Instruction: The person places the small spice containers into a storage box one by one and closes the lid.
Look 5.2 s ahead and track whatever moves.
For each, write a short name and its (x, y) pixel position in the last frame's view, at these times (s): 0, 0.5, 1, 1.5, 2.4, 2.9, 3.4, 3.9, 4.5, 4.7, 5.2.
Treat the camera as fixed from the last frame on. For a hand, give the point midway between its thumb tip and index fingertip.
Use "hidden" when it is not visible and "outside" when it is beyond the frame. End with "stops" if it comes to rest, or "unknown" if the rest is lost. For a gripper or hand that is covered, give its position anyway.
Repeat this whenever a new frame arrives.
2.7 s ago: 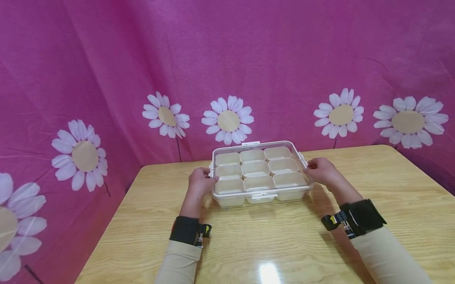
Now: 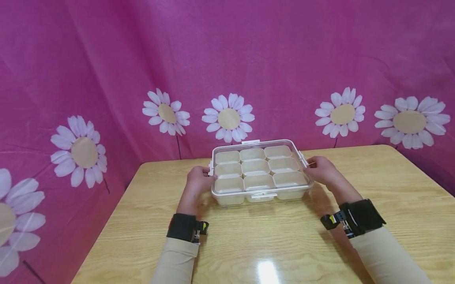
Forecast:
clear lid with white rim and latches: (259, 166) (259, 165) (259, 165) (259, 166) (256, 170) (256, 169) (255, 169) (250, 170) stops
clear storage box holding small cream containers: (259, 176) (259, 176) (259, 176) (260, 176) (256, 179) (256, 179) (256, 179) (250, 180) stops
left hand: (217, 172) (217, 170) (217, 171) (217, 171) (214, 175) (213, 175) (214, 175) (209, 176) stops
right hand: (304, 166) (305, 165) (305, 167) (305, 167) (301, 170) (301, 171) (299, 171) (295, 175) stops

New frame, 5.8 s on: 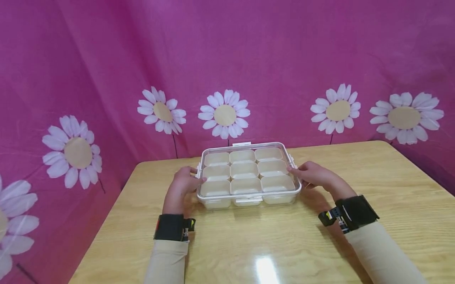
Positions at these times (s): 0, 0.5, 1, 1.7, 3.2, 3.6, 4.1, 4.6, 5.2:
right hand: (292, 176) (294, 181) (297, 190) (292, 172) (296, 165) (291, 170) (291, 170) (291, 169) (294, 166)

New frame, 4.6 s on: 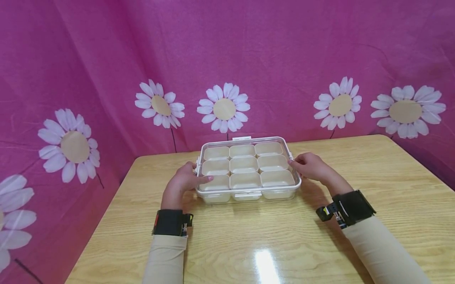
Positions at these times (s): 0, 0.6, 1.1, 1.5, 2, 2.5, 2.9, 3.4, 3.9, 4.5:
left hand: (209, 173) (211, 171) (208, 168) (205, 169) (201, 168) (203, 167) (203, 168) (208, 169) (212, 171) (212, 171)

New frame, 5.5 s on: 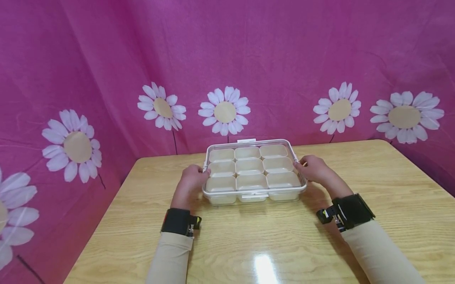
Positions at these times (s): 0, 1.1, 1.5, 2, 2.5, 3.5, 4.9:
clear lid with white rim and latches: (253, 166) (252, 165) (245, 164) stops
clear storage box holding small cream containers: (253, 175) (252, 175) (245, 174) stops
left hand: (212, 172) (211, 172) (205, 170) (225, 172) (237, 192) stops
right hand: (296, 166) (295, 163) (287, 160) (280, 164) (259, 188) stops

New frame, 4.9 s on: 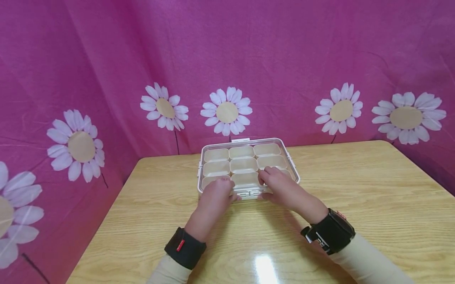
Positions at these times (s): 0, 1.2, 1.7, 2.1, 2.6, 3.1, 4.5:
clear lid with white rim and latches: (246, 164) (246, 165) (246, 165) (246, 165) (246, 164) (246, 166) (245, 177)
clear storage box holding small cream containers: (246, 174) (246, 174) (246, 174) (246, 174) (246, 174) (246, 175) (245, 183)
left hand: (240, 192) (239, 193) (240, 193) (239, 192) (239, 193) (241, 195) (258, 205)

